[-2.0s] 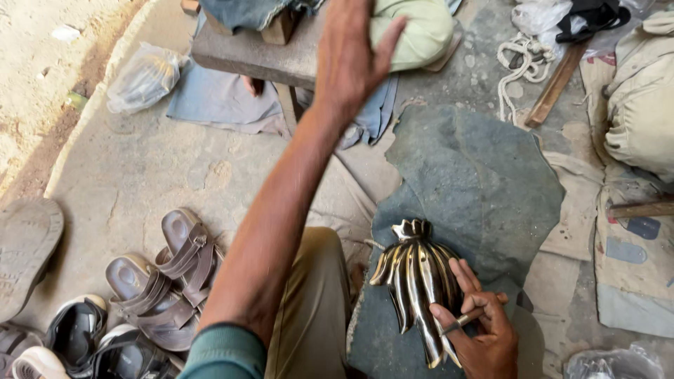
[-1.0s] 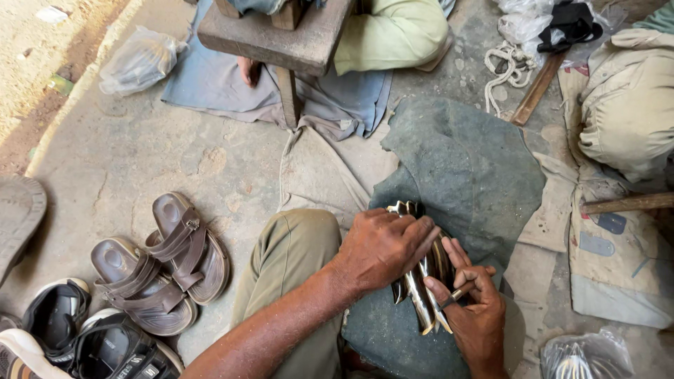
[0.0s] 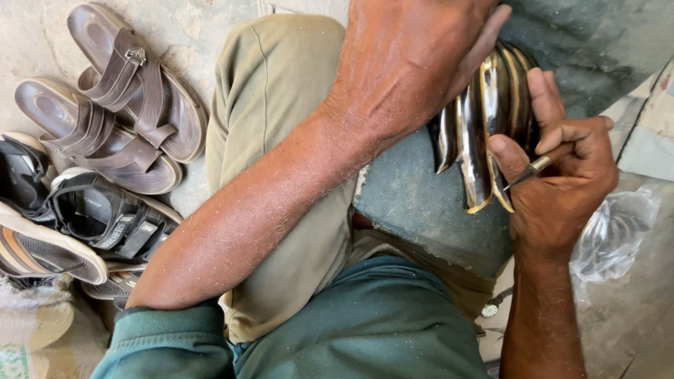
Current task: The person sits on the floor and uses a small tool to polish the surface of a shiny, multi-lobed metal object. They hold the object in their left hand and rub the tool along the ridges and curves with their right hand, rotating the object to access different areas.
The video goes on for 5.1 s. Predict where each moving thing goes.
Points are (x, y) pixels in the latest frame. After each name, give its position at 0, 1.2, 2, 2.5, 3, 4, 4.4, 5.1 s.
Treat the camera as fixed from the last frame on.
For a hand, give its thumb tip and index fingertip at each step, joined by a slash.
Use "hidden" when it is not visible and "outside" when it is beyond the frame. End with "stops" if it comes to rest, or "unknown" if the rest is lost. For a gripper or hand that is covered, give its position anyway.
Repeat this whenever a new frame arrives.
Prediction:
shiny multi-lobed brass ornament: (479, 100) (492, 116) (509, 125) (511, 120) (527, 117) (526, 186) (519, 184) (527, 186)
small wooden-handled metal tool: (548, 160) hidden (609, 203) (629, 167) (633, 169) (602, 243) outside (642, 244)
right hand: (493, 137)/(535, 146) (434, 228)/(431, 209) (562, 189)/(596, 179) (577, 155)/(604, 146) (579, 157)/(607, 144) (586, 226)/(600, 219) outside (598, 233)/(624, 227)

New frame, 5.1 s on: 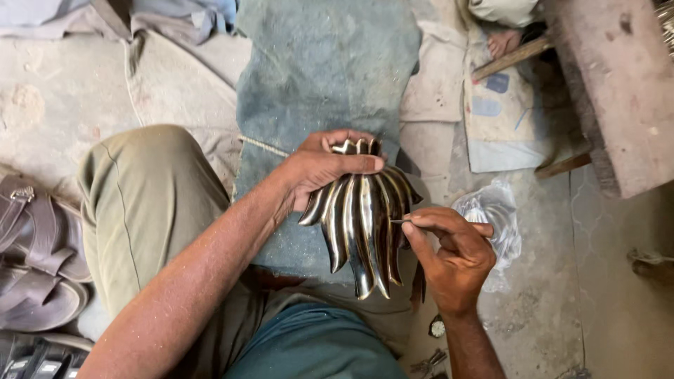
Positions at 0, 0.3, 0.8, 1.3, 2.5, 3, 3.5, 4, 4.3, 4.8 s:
small wooden-handled metal tool: (437, 224) (436, 218) (435, 213) (435, 215) (432, 241) (429, 255) (427, 268) (426, 275) (422, 274) (420, 277)
right hand: (412, 226)/(420, 216) (409, 215)/(419, 204) (410, 211)/(421, 202) (410, 213)/(418, 205) (410, 235)/(414, 230) (405, 248)/(410, 244) (402, 263)/(411, 259) (399, 267)/(407, 263) (397, 264)/(404, 260) (395, 270)/(401, 266)

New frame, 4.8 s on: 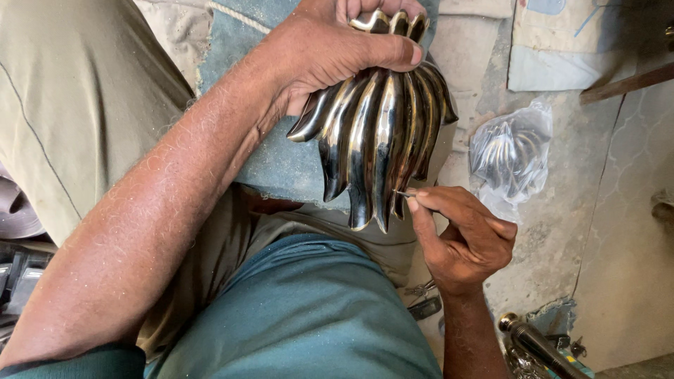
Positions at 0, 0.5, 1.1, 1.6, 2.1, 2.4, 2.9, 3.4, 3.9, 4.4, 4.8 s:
shiny multi-lobed brass ornament: (379, 114) (378, 115) (373, 120) (372, 119) (376, 119) (351, 146) (349, 171) (358, 174) stops
small wooden-handled metal tool: (448, 208) (445, 220) (459, 221) (493, 142) (487, 144) (497, 87) (503, 96) (483, 65) (477, 40) (465, 30) (476, 34)
left hand: (419, 60)/(418, 21) (414, 62)/(405, 50) (405, 64)/(421, 17) (417, 40)/(415, 30) (321, 73)/(301, 56) (312, 195)/(301, 166) (335, 229)/(317, 161) (346, 231)/(328, 172) (350, 232)/(326, 162) (353, 232)/(328, 167) (352, 231)/(332, 172)
right hand: (415, 199)/(425, 194) (409, 212)/(419, 205) (423, 212)/(436, 207) (453, 141)/(480, 127) (488, 148)/(504, 137) (501, 88)/(510, 75) (466, 97)/(485, 86) (433, 74)/(445, 55) (427, 66)/(432, 45) (412, 59)/(413, 39) (422, 66)/(421, 51)

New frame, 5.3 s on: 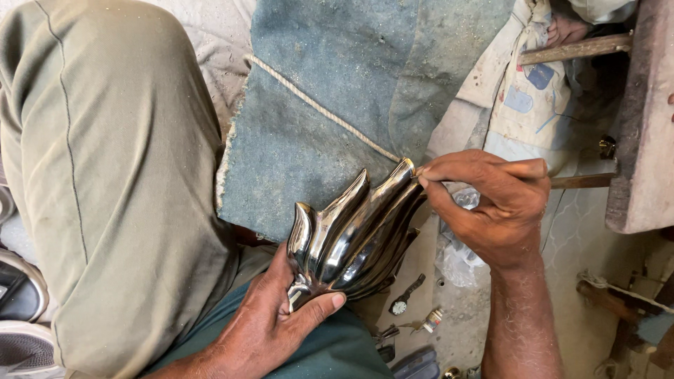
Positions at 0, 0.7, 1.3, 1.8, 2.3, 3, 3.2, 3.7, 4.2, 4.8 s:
shiny multi-lobed brass ornament: (348, 238) (354, 239) (369, 256) (371, 273) (359, 268) (353, 246) (347, 244) (354, 246) (362, 249) (360, 248)
small wooden-handled metal tool: (474, 172) (465, 195) (479, 215) (495, 239) (493, 243) (489, 244) (469, 236) (489, 208) (494, 203) (494, 205)
left hand: (337, 298)/(319, 232) (339, 301)/(315, 241) (348, 327)/(321, 247) (348, 337)/(328, 267) (336, 328)/(317, 269) (337, 304)/(317, 244) (336, 302)/(317, 244) (341, 303)/(318, 238) (345, 306)/(321, 238) (347, 306)/(324, 245)
right hand: (428, 181)/(431, 174) (425, 188)/(444, 176) (453, 196)/(468, 194) (471, 218)/(484, 220) (464, 218)/(482, 218) (459, 227)/(479, 226) (443, 223)/(473, 218) (447, 197)/(469, 191) (452, 195)/(468, 189) (452, 199)/(466, 195)

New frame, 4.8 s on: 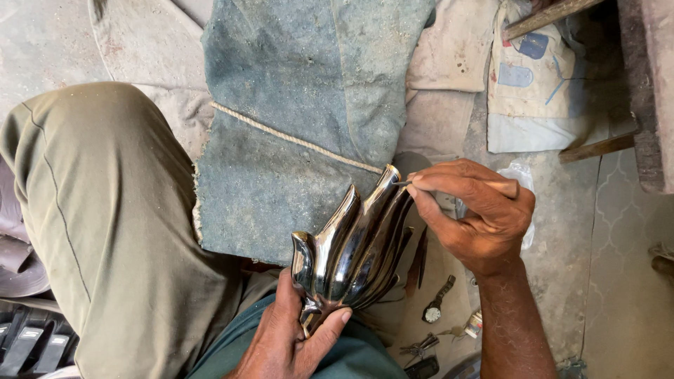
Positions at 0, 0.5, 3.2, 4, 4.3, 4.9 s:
shiny multi-lobed brass ornament: (349, 253) (347, 251) (371, 209) (362, 210) (369, 211) (382, 205)
small wooden-handled metal tool: (453, 186) (461, 208) hidden (448, 168) (444, 176) (443, 173)
left hand: (340, 310)/(315, 255) (338, 312)/(313, 262) (357, 266)/(334, 229) (360, 272)/(342, 226) (364, 275)/(338, 215) (378, 274)/(357, 237)
right hand: (413, 188)/(421, 182) (425, 200)/(437, 197) (652, 314)/outside (412, 157)/(429, 145) (411, 165)/(425, 154) (401, 166)/(410, 153)

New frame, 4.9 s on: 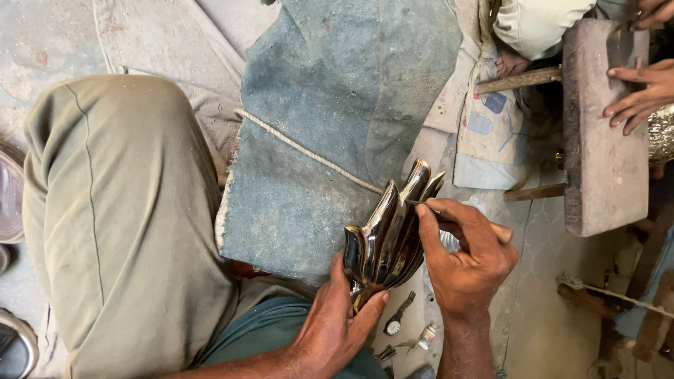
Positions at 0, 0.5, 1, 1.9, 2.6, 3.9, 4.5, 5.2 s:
small wooden-handled metal tool: (458, 219) (458, 213) (453, 209) (453, 232) (446, 242) (434, 300) (433, 286) (428, 301)
left hand: (383, 296)/(359, 259) (386, 295)/(366, 253) (388, 295)/(368, 254) (388, 297)/(368, 254) (387, 296)/(364, 254) (381, 304)/(356, 247) (382, 303)/(356, 237) (380, 305)/(357, 240)
right hand: (422, 208)/(432, 199) (422, 204)/(433, 193) (421, 200)/(431, 186) (422, 220)/(433, 211) (415, 232)/(426, 223) (399, 282)/(411, 282) (400, 274)/(411, 272) (393, 287)/(404, 289)

